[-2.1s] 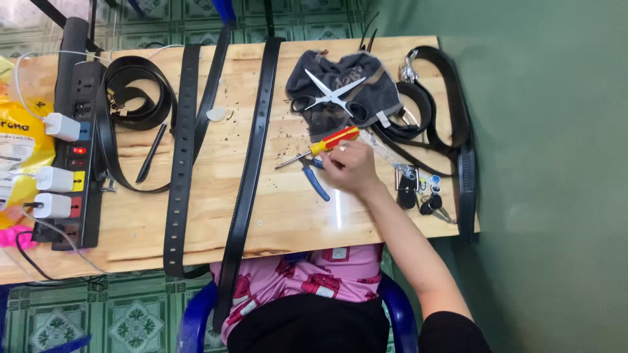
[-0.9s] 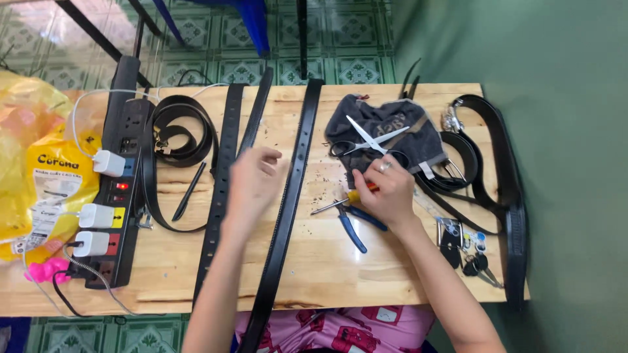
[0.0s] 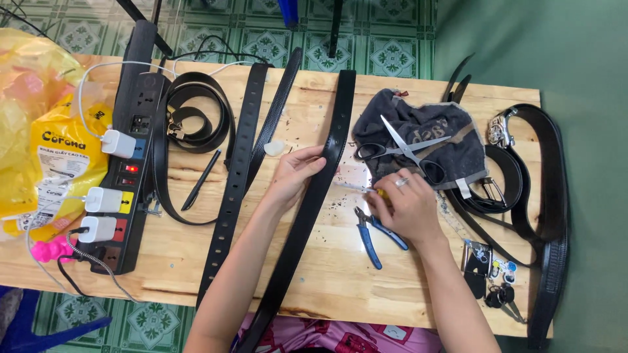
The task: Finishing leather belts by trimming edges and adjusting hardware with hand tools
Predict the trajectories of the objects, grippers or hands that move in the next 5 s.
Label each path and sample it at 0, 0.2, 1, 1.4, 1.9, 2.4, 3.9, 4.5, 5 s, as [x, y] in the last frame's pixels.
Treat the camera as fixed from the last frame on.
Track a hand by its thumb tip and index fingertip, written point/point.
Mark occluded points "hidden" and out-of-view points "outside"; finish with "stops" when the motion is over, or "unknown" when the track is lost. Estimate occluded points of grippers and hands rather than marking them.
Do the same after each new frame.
long black leather belt strap: [312, 201] [311, 202] [308, 208] [308, 208] [306, 208] [307, 210] [322, 206] stops
red and yellow screwdriver: [375, 192] [387, 182] [375, 188] [376, 189] [379, 187] [381, 197] [390, 205] stops
blue-handled flush cutters: [373, 231] [373, 231] [373, 231] [373, 231] [373, 231] [368, 230] [377, 203] [379, 195] [372, 191]
left hand: [329, 161]/[332, 148] [323, 158]/[325, 144] [338, 176]/[337, 147] [338, 175]/[338, 147] [334, 169]/[334, 146] [328, 165]/[334, 141] [335, 166]/[339, 162] [342, 171]/[342, 177] [341, 172]/[340, 181]
right hand: [372, 193]/[376, 189] [381, 180]/[385, 177] [368, 192]/[365, 183] [369, 193]/[365, 184] [365, 193]/[370, 187] [344, 234]/[375, 225] [373, 214]/[373, 203] [367, 195]/[376, 189] [361, 193]/[370, 190]

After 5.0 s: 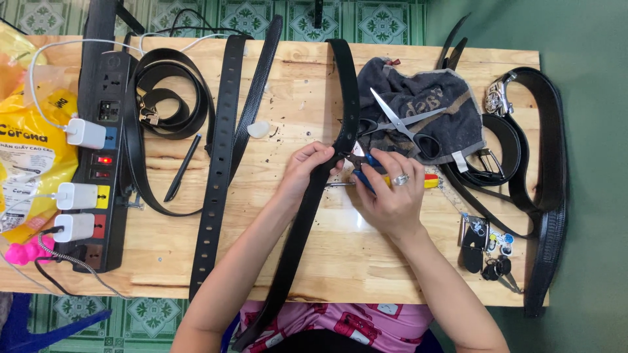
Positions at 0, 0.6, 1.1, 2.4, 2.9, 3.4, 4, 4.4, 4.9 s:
left hand: [332, 150]/[331, 160] [332, 149]/[333, 158] [332, 149]/[335, 156] [342, 152]/[342, 150] stops
right hand: [353, 172]/[363, 168] [350, 171]/[359, 167] [350, 172]/[363, 160] [352, 171]/[358, 165] [354, 171]/[358, 165] [352, 168]/[358, 161] [349, 169]/[361, 151] [350, 166]/[367, 149] [350, 168]/[367, 152]

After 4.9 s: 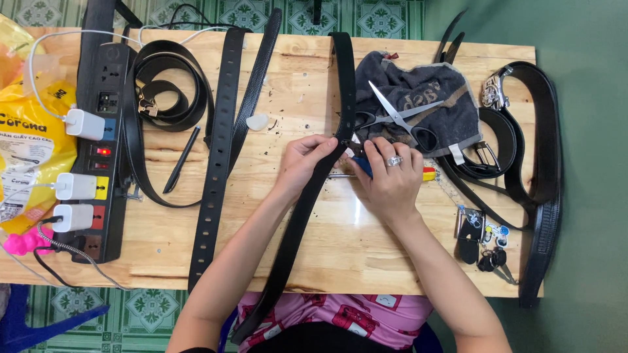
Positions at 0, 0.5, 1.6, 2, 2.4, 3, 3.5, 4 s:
left hand: [338, 139]/[340, 145] [339, 140]/[341, 147] [337, 138]/[341, 137] [331, 141]/[334, 141] [342, 152]/[333, 133] [341, 151]/[332, 135] [337, 150]/[340, 138] [331, 139]/[340, 138]

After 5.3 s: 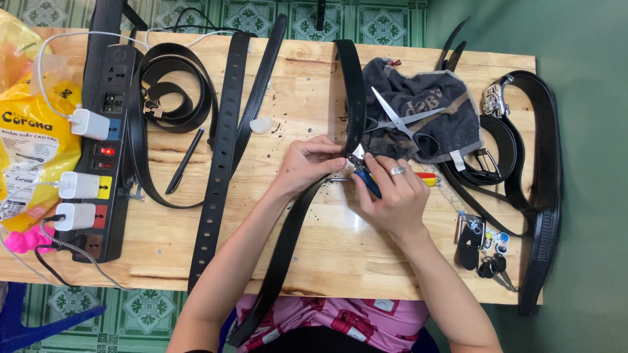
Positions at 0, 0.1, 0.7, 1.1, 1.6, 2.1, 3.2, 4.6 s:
long black leather belt strap: [316, 186] [315, 187] [330, 186] [332, 186] [326, 187] [323, 185] [330, 184] [326, 187]
left hand: [348, 164]/[346, 144] [349, 165]/[346, 145] [352, 169]/[345, 146] [353, 173]/[344, 146] [341, 166]/[343, 141] [339, 161]/[331, 141] [350, 159]/[343, 148] [348, 160]/[342, 150]

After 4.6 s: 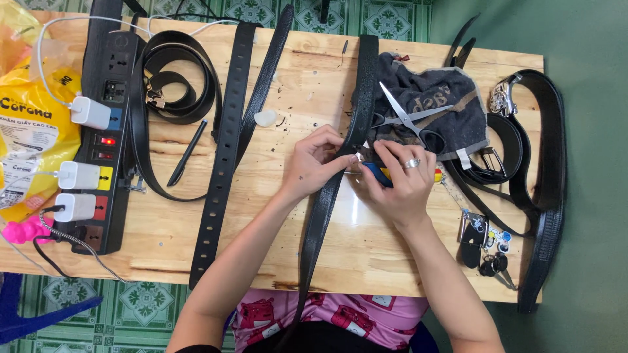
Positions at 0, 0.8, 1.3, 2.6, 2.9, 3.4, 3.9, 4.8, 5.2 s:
left hand: [355, 156]/[350, 145] [355, 160]/[350, 147] [355, 157]/[351, 147] [342, 136]/[343, 139] [336, 141]/[328, 113] [347, 136]/[339, 127] [347, 149]/[341, 131] [350, 158]/[347, 146] [350, 154]/[351, 141]

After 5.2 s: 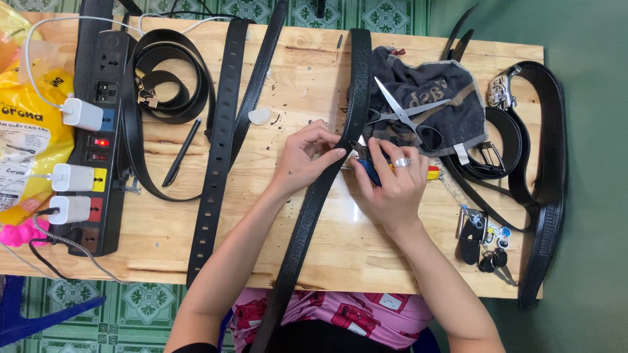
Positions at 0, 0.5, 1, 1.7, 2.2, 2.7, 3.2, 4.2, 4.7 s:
blue-handled flush cutters: [369, 165] [377, 163] [375, 165] [370, 163] [375, 164] [370, 167] [369, 168] [380, 166] [383, 171]
left hand: [346, 152]/[346, 139] [345, 148]/[344, 135] [348, 153]/[349, 139] [345, 157]/[348, 147] [345, 156]/[347, 146] [346, 154]/[345, 145] [346, 155]/[346, 146] [344, 149]/[346, 146] [352, 170]/[359, 160]

